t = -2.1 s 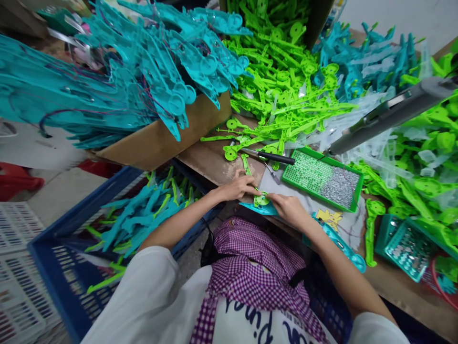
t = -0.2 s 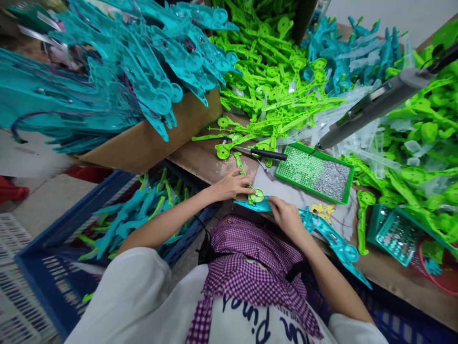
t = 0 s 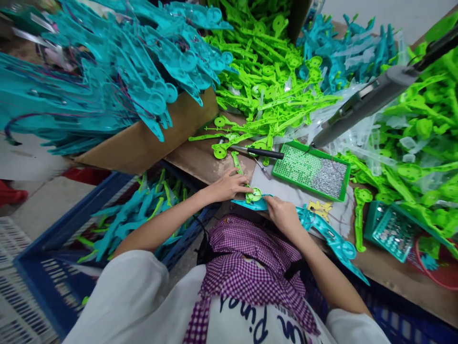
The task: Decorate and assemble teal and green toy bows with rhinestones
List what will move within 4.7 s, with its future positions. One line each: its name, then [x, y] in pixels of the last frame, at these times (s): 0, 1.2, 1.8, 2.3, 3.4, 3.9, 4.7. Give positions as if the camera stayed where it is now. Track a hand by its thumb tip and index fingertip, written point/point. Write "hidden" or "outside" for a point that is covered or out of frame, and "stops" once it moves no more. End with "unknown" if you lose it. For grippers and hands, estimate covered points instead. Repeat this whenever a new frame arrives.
teal toy bow body: [306, 217] [313, 218] [313, 218] [317, 221] [323, 222] [321, 222] [311, 220]
left hand: [243, 192]/[253, 193] [267, 199]/[267, 197] [264, 200]/[268, 201] [263, 199]/[268, 202] [262, 217]/[268, 194] [252, 215]/[256, 186] [251, 219]/[255, 186]
right hand: [268, 204]/[264, 200] [274, 205]/[271, 203] [274, 203]/[272, 203] [284, 204]/[285, 207] [289, 205]/[289, 208] [291, 206]/[291, 210] [290, 169]/[282, 166]

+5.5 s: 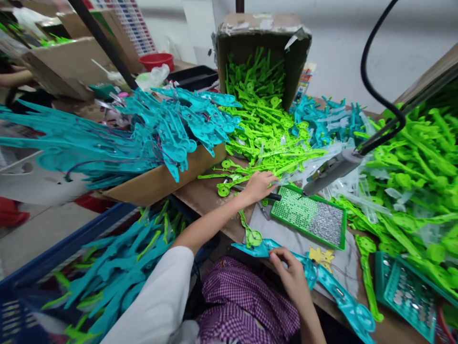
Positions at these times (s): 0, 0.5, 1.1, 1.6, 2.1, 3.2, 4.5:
green bow limb base half: [247, 228] [247, 228] [247, 228] [243, 222] [242, 216] [242, 221] [246, 221]
clear plastic blade insert: hidden hidden [270, 175] [218, 216] [212, 202] [223, 200] [226, 205]
left hand: [275, 185]/[277, 181] [286, 177]/[290, 171] [277, 177]/[274, 168] [221, 242]/[227, 243] [216, 225]/[221, 222] [210, 219]/[210, 211] [232, 213]/[230, 208]
right hand: [273, 255]/[269, 259] [274, 271]/[271, 274] [266, 263]/[264, 267] [249, 223]/[249, 226] [239, 213]/[243, 209] [247, 206]/[249, 201] [242, 213]/[244, 212]

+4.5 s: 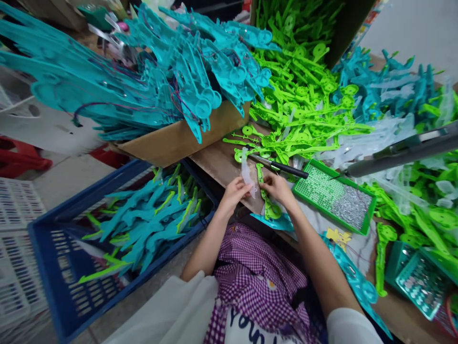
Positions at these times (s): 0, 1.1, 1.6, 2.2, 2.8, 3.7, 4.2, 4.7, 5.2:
green bow limb base half: [265, 194] [265, 192] [265, 193] [266, 193] [268, 194] [268, 195] [269, 194] [263, 186] [263, 183]
clear plastic blade insert: [247, 175] [256, 184] [256, 185] [259, 188] [262, 188] [260, 188] [261, 188] [258, 189] [258, 191]
left hand: [254, 185]/[250, 179] [262, 195]/[254, 186] [264, 196]/[255, 187] [266, 202]/[257, 192] [270, 203]/[258, 194] [266, 204]/[255, 182] [265, 205]/[258, 175] [263, 205]/[259, 190] [262, 205]/[260, 183]

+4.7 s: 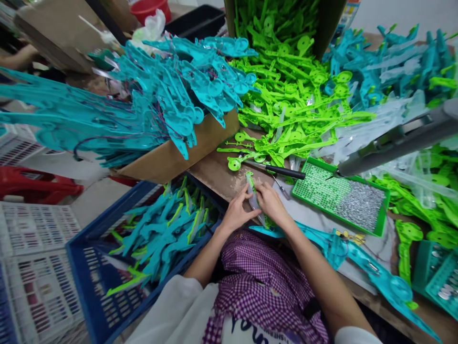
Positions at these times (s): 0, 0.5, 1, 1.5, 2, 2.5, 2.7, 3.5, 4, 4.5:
green bow limb base half: [255, 194] [254, 192] [255, 192] [263, 208] [263, 208] [263, 208] [263, 208] hidden hidden hidden
clear plastic blade insert: [252, 197] [252, 199] [254, 202] [256, 204] [256, 204] [256, 204] [256, 204] [252, 205] [256, 210] [257, 208]
green bow limb cover half: hidden hidden hidden hidden hidden [274, 201] [256, 218] [259, 203] stops
left hand: [260, 212]/[255, 198] [260, 212]/[256, 190] [255, 195]/[255, 186] [251, 187]/[252, 182] [281, 145]/[284, 141] [254, 184]/[260, 181] [244, 206]/[250, 204] [251, 195]/[256, 191] [258, 196]/[256, 194] [259, 196]/[257, 194]
right hand: [258, 192]/[252, 189] [259, 193]/[252, 190] [258, 193]/[250, 189] [253, 180]/[246, 172] [271, 218]/[264, 215] [300, 239]/[303, 216] [275, 253]/[267, 229] [271, 230]/[266, 213] [273, 229]/[267, 215] [273, 226]/[267, 217]

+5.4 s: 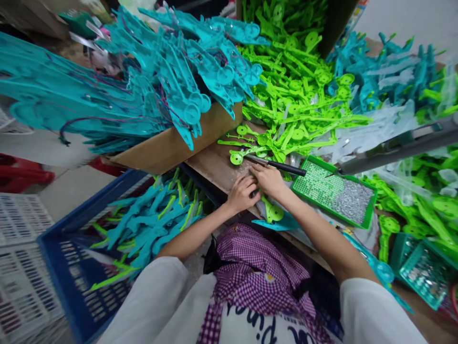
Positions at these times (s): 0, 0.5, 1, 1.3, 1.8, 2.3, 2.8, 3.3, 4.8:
clear plastic blade insert: [261, 203] [262, 205] [260, 186] [261, 187] [271, 203] stops
green bow limb cover half: [266, 200] [265, 198] [263, 190] [264, 190] [273, 199] stops
gray electric screwdriver: [404, 148] [404, 148] [404, 148] [404, 148] [404, 148] [394, 145] [359, 150] [369, 150] [388, 146]
left hand: [259, 192]/[260, 190] [260, 191]/[260, 188] [273, 218]/[276, 204] [272, 216]/[274, 204] [267, 193]/[268, 185] stops
right hand: [257, 176]/[249, 169] [276, 206]/[262, 192] [282, 228]/[269, 213] [281, 226]/[268, 213] [290, 232]/[278, 220] [364, 148]/[365, 148] [346, 147]/[331, 149] [359, 147]/[343, 146] [364, 147]/[338, 146]

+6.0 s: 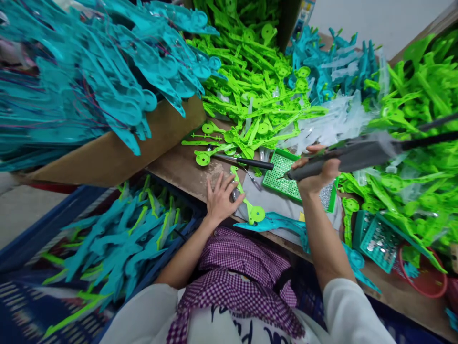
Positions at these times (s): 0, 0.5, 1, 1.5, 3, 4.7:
clear plastic blade insert: [242, 204] [242, 204] [242, 204] [232, 181] [223, 178] [221, 180]
green bow limb cover half: [245, 199] [243, 196] [243, 194] [239, 188] [231, 181] [230, 180]
gray electric screwdriver: [345, 158] [264, 169] [260, 174] [316, 157] [292, 190] [268, 199]
left hand: [243, 195]/[240, 184] [248, 201]/[240, 184] [245, 200]/[239, 184] [261, 207]/[259, 205] [253, 199]/[252, 200] [250, 197]/[249, 196]
right hand: [329, 161]/[306, 153] [247, 180]/[242, 174] [245, 185]/[244, 178] [305, 157]/[296, 158] [286, 202]/[265, 186] [244, 207]/[246, 200]

